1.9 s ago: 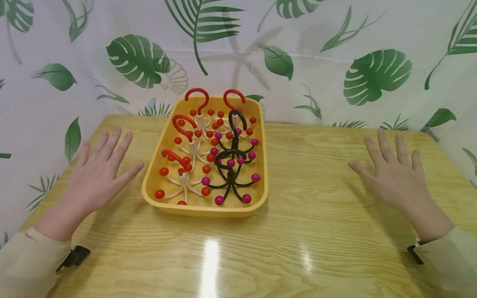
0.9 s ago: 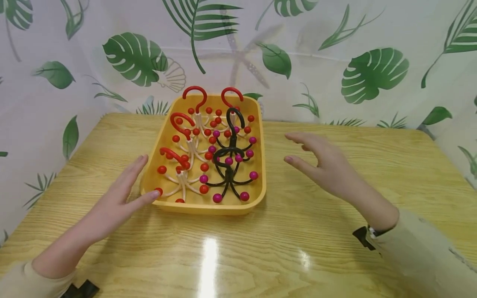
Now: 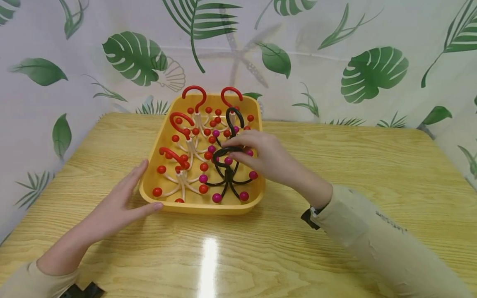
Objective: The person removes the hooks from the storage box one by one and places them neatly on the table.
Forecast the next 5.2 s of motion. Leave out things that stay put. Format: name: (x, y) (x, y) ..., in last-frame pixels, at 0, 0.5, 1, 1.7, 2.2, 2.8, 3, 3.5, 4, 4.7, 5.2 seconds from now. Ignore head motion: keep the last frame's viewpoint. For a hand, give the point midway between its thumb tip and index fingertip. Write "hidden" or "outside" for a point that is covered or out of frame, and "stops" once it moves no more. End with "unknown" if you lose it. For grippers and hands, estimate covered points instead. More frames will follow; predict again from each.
black hook hanger with magenta balls: (228, 173) (228, 172) (235, 160) (277, 131) (289, 121) (287, 121) (286, 123) (285, 125) stops
right hand: (234, 153) (233, 151) (242, 134) (287, 101) (300, 93) (298, 97) (296, 100) (296, 103) (295, 100) (252, 114) (243, 123)

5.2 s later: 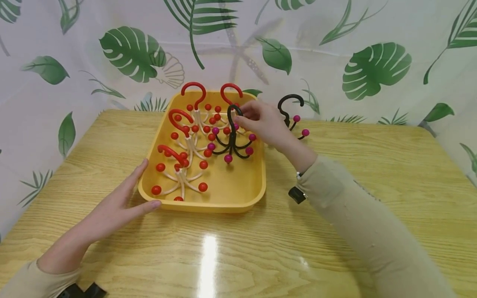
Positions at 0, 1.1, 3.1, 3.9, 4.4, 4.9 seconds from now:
black hook hanger with magenta balls: (233, 136) (245, 124) (338, 122) stops
right hand: (243, 120) (258, 105) (349, 100) (352, 107) (350, 108) (347, 93)

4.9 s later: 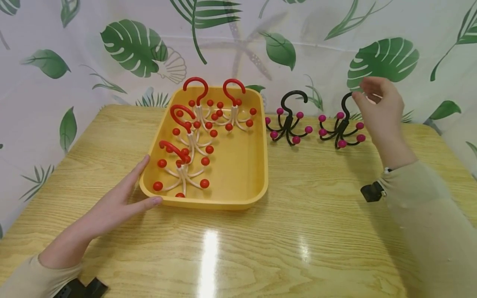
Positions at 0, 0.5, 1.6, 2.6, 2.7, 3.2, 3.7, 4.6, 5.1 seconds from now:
red and cream hook hanger: (235, 109) (235, 109) (234, 109) (237, 103) (241, 103) (268, 110) (297, 126) (303, 143) (303, 147)
right hand: (352, 90) (281, 85) (246, 93) (250, 87) (254, 87) (286, 89) (315, 105) (320, 124) (318, 131)

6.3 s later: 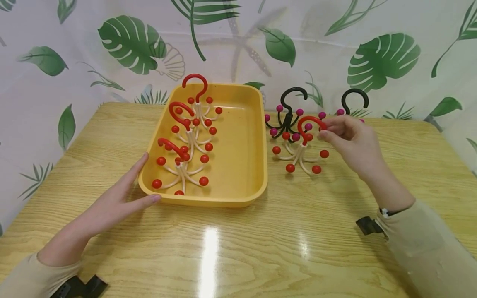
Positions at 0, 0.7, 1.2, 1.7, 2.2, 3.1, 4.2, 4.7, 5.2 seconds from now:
red and cream hook hanger: (182, 165) (182, 165) (182, 165) (182, 165) (182, 165) (182, 165) (193, 152) (240, 155) (288, 164)
right hand: (321, 131) (322, 129) (323, 128) (310, 113) (232, 129) (192, 151) (214, 134) (269, 134) (321, 141)

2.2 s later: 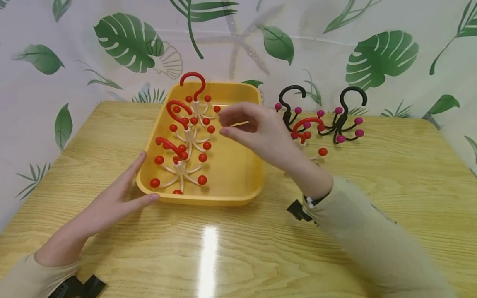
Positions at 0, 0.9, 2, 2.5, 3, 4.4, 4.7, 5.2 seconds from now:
red and cream hook hanger: (180, 163) (180, 163) (191, 150) (238, 154) (286, 163) (363, 148) (362, 149) (356, 151)
right hand: (230, 127) (190, 150) (212, 133) (267, 133) (319, 140) (389, 128) (386, 130) (379, 135)

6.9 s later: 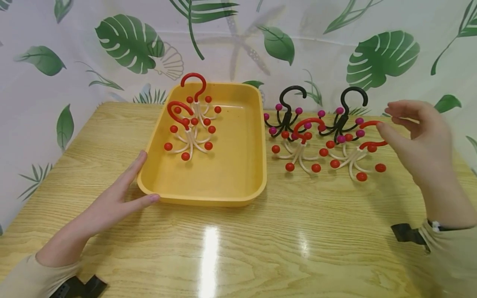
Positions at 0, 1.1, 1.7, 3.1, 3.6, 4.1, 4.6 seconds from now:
red and cream hook hanger: (190, 132) (190, 132) (190, 132) (190, 131) (189, 124) (238, 129) (292, 152)
right hand: (377, 117) (230, 101) (205, 111) (195, 116) (199, 106) (255, 110) (311, 137)

